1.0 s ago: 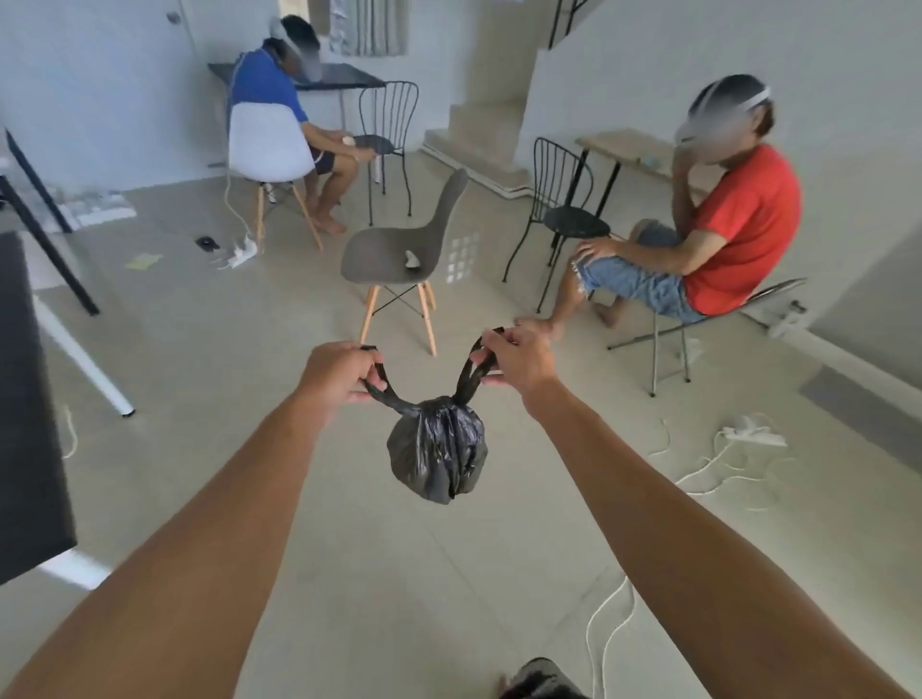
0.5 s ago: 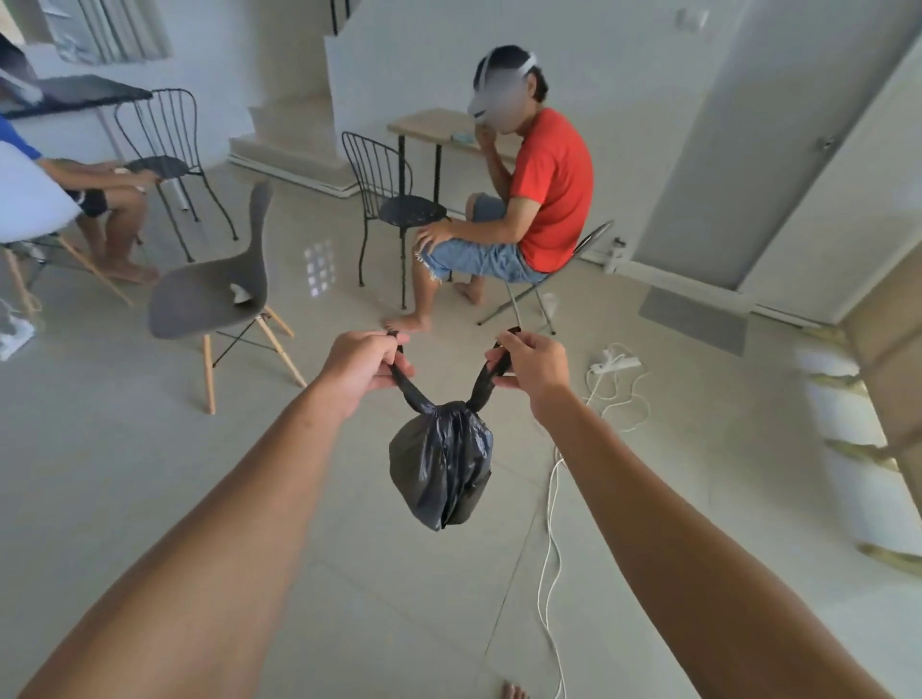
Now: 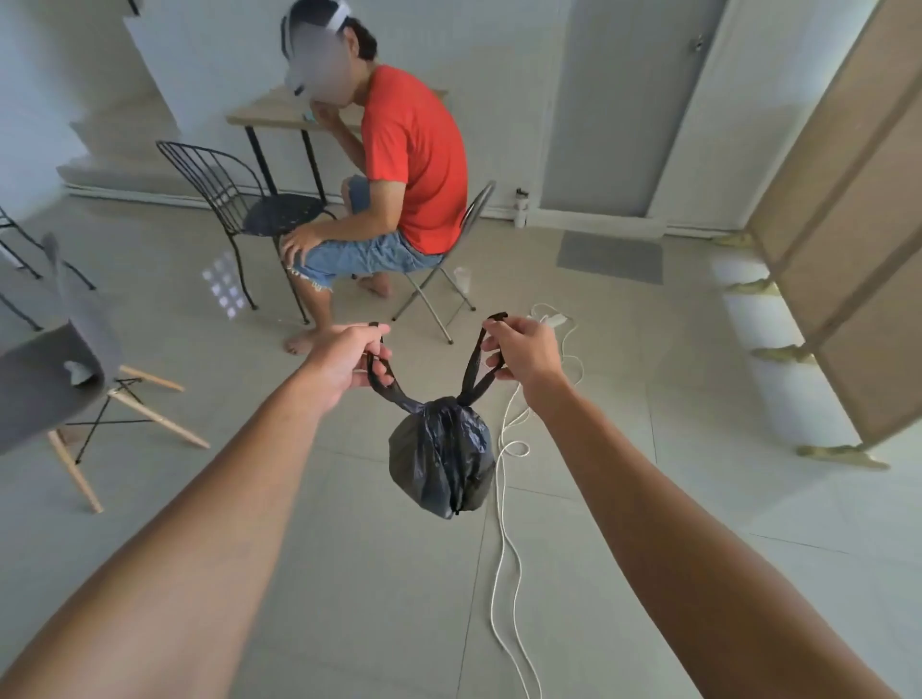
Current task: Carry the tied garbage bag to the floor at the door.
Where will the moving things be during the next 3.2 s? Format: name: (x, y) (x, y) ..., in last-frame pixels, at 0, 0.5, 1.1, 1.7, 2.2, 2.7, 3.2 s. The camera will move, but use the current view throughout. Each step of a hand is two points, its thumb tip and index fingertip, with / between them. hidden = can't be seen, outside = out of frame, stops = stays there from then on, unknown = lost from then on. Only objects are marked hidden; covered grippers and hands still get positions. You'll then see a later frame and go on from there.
tied black garbage bag: (442, 454) (545, 323) (641, 218) (738, 170) (779, 148) (779, 142) (755, 176)
left hand: (377, 350)/(391, 336) (519, 252)/(532, 245) (632, 177)/(641, 179) (737, 137)/(742, 139) (774, 130)/(776, 135) (771, 136)/(773, 136) (746, 177)/(746, 176)
right hand: (492, 326)/(486, 336) (593, 246)/(588, 250) (687, 177)/(684, 177) (777, 142)/(773, 146) (806, 129)/(804, 134) (796, 137)/(795, 140) (767, 175)/(767, 180)

